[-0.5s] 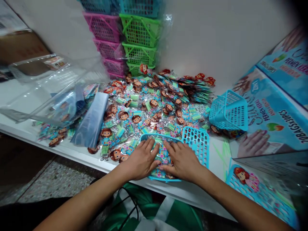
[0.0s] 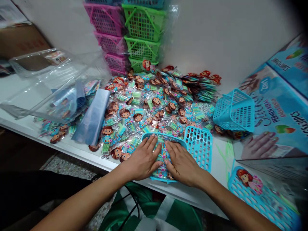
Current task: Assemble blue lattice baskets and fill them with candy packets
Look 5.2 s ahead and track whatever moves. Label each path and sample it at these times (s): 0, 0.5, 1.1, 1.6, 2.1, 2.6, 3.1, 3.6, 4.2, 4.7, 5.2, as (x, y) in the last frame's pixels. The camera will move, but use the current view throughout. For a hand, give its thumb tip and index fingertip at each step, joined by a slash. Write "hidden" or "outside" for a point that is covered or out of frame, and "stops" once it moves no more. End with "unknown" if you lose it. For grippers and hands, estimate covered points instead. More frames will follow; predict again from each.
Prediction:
blue perforated basket lid: (198, 148) (198, 148) (198, 148) (198, 148) (198, 148) (198, 148) (197, 148) (203, 144) (164, 154) stops
blue lattice basket with candy packets: (164, 158) (162, 160) (162, 160) (161, 160) (161, 158) (163, 159) (164, 159) (164, 160) (163, 167) stops
left hand: (162, 165)/(162, 146) (161, 165)/(161, 144) (158, 171)/(162, 153) (140, 162)/(146, 151) (164, 163)/(168, 148) (162, 164)/(165, 149) (164, 165)/(167, 150) (164, 166)/(166, 152) (159, 168)/(164, 165) (159, 168)/(160, 163) (147, 166)/(152, 165)
right hand: (165, 161)/(165, 144) (161, 159)/(160, 143) (162, 159)/(160, 144) (162, 159)/(159, 144) (163, 160)/(159, 143) (170, 158)/(166, 142) (205, 152)/(210, 145) (223, 139)/(219, 126) (175, 138)/(171, 134) (168, 138)/(166, 133) (167, 139)/(165, 135)

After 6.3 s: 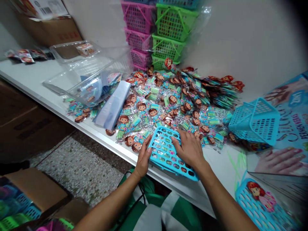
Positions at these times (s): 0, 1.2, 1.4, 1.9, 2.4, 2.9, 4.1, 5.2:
blue perforated basket lid: (173, 153) (171, 154) (171, 154) (171, 153) (171, 155) (170, 154) (175, 153) (178, 156)
left hand: (150, 148)/(151, 136) (150, 146)/(153, 135) (151, 146)/(151, 135) (160, 156)/(151, 133) (152, 146)/(154, 135) (156, 149)/(151, 134) (159, 169)/(157, 146) (163, 140)/(164, 133)
right hand: (174, 138)/(177, 129) (175, 137)/(179, 131) (176, 137)/(181, 130) (176, 138)/(180, 131) (173, 140)/(173, 129) (172, 145)/(170, 132) (175, 132)/(170, 131) (173, 132)/(171, 133)

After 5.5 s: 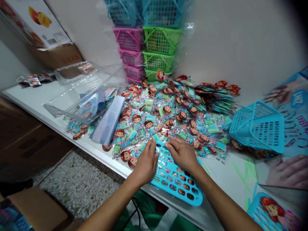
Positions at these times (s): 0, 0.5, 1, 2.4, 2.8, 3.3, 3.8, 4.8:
blue lattice basket with candy packets: (172, 175) (174, 179) (172, 175) (172, 178) (174, 177) (176, 181) (175, 179) (176, 178)
left hand: (158, 153)/(156, 140) (158, 154)/(153, 142) (157, 154)/(153, 141) (173, 180)/(176, 156) (165, 194)/(179, 170) (165, 193)/(179, 170) (166, 193)/(179, 170) (169, 191)/(184, 180)
right hand: (167, 145)/(167, 146) (159, 142)/(157, 142) (159, 141)/(157, 145) (181, 178)/(179, 161) (182, 178)/(179, 162) (189, 210)/(195, 180) (190, 188)/(202, 169) (200, 185)/(205, 167)

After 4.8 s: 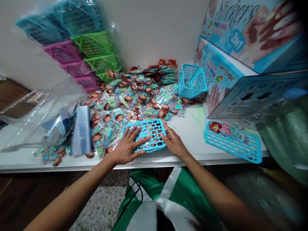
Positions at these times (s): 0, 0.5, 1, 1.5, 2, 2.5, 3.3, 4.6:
left hand: (143, 152)/(150, 139) (143, 154)/(151, 140) (143, 153)/(150, 140) (144, 148)/(147, 133) (147, 151)/(146, 130) (143, 141)/(139, 125) (121, 133)/(126, 130) (122, 132)/(123, 128)
right hand: (162, 136)/(163, 124) (163, 147)/(161, 129) (160, 150)/(157, 138) (160, 148)/(156, 139) (157, 130)/(157, 133) (152, 125)/(149, 118) (149, 120)/(152, 123) (134, 122)/(135, 123)

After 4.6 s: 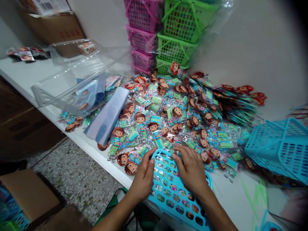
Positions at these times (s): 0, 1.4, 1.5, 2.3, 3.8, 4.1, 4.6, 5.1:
blue perforated basket lid: (177, 189) (180, 191) (179, 188) (176, 191) (186, 195) (183, 191) (188, 190) (192, 189)
blue lattice basket with candy packets: (176, 193) (178, 199) (176, 196) (173, 199) (183, 202) (180, 198) (185, 198) (189, 196)
left hand: (154, 160)/(156, 150) (160, 170)/(164, 153) (154, 162)/(155, 148) (156, 167)/(160, 152) (167, 219)/(188, 187) (170, 224)/(188, 187) (174, 214)/(189, 189) (177, 210)/(196, 180)
right hand: (174, 155)/(173, 153) (167, 165)/(170, 152) (165, 167)/(164, 151) (166, 164)/(161, 152) (188, 227)/(186, 215) (189, 221)/(183, 214) (190, 219)/(189, 214) (190, 220)/(192, 215)

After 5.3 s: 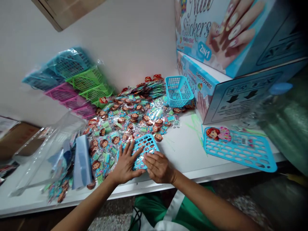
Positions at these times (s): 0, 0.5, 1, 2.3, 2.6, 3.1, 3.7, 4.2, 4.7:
blue perforated basket lid: (141, 151) (143, 152) (143, 149) hidden hidden (138, 154) (136, 156) (131, 160) (132, 162)
blue lattice basket with candy packets: (141, 155) (143, 155) (144, 152) hidden hidden (138, 158) (137, 159) (131, 164) (132, 165)
left hand: (144, 173)/(143, 149) (144, 171)/(144, 148) (152, 166)/(147, 144) unknown
right hand: (150, 171)/(143, 163) (158, 155)/(159, 145) (158, 160)/(160, 145) (154, 140)/(156, 124) (158, 146)/(159, 149) (157, 158)/(162, 163) (145, 134)/(150, 137) (112, 155)/(120, 155) (113, 159)/(119, 158)

